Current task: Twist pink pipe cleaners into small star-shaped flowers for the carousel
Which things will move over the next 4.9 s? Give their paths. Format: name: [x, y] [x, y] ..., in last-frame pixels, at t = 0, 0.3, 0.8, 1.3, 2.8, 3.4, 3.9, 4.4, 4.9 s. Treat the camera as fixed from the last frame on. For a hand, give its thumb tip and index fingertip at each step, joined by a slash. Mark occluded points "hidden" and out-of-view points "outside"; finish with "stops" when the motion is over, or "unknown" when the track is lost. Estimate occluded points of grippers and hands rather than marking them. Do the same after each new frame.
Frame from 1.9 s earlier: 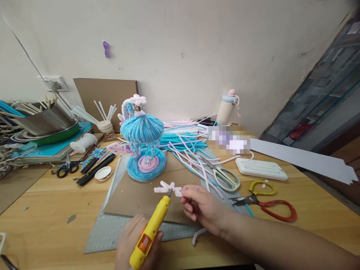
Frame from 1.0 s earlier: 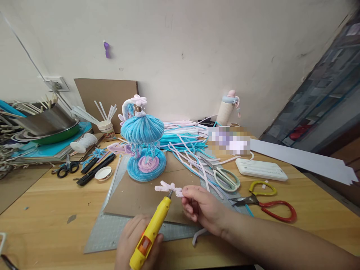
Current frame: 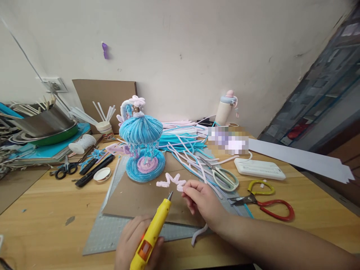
yellow hot glue gun: [153, 229] [152, 231] [155, 234] [128, 216] [116, 214] stops
pink pipe cleaner star flower: [172, 181] [170, 185] [168, 186] [171, 182] [176, 181] [172, 184] [169, 183] [172, 186] [172, 190]
left hand: [158, 233]/[159, 227] [159, 236]/[159, 228] [161, 240]/[161, 230] [134, 224]/[130, 214] [169, 192]/[169, 190] [165, 197]/[166, 198] [162, 196]/[164, 196] [166, 198]/[167, 199] [164, 203]/[167, 201]
right hand: [182, 187]/[185, 198] [181, 188]/[183, 200] [180, 189]/[183, 202] [180, 188]/[183, 197] [187, 181]/[190, 191] [182, 187]/[184, 196] [185, 190]/[177, 188] [181, 191]/[180, 192] [182, 196]/[180, 195]

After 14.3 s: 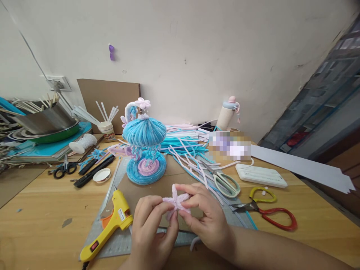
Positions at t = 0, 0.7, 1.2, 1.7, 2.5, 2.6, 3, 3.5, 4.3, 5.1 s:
pink pipe cleaner star flower: [175, 201] [175, 201] [174, 200] [175, 201] [174, 201] [174, 201] [174, 202] [175, 202] [176, 196] [181, 188]
left hand: [169, 211]/[174, 210] [169, 211]/[173, 208] [168, 210]/[172, 207] [168, 210]/[173, 207] [168, 210]/[174, 207] [168, 211]/[174, 208] [169, 212]/[174, 209] [169, 211]/[175, 210] [172, 205]/[177, 205] [177, 195]/[180, 194]
right hand: [183, 210]/[183, 210] [182, 214]/[183, 210] [181, 215]/[182, 208] [182, 213]/[182, 210] [181, 214]/[182, 210] [181, 214]/[182, 211] [181, 214]/[181, 210] [181, 215]/[182, 211] [182, 207]/[183, 204] [185, 197]/[186, 195]

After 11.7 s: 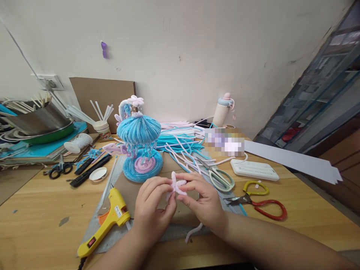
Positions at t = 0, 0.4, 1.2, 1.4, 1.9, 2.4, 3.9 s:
right hand: [179, 197]/[180, 192] [178, 197]/[180, 192] [179, 197]/[180, 192] [178, 196]/[180, 192] [178, 197]/[179, 192] [187, 190]/[179, 189] [180, 178]/[183, 190]

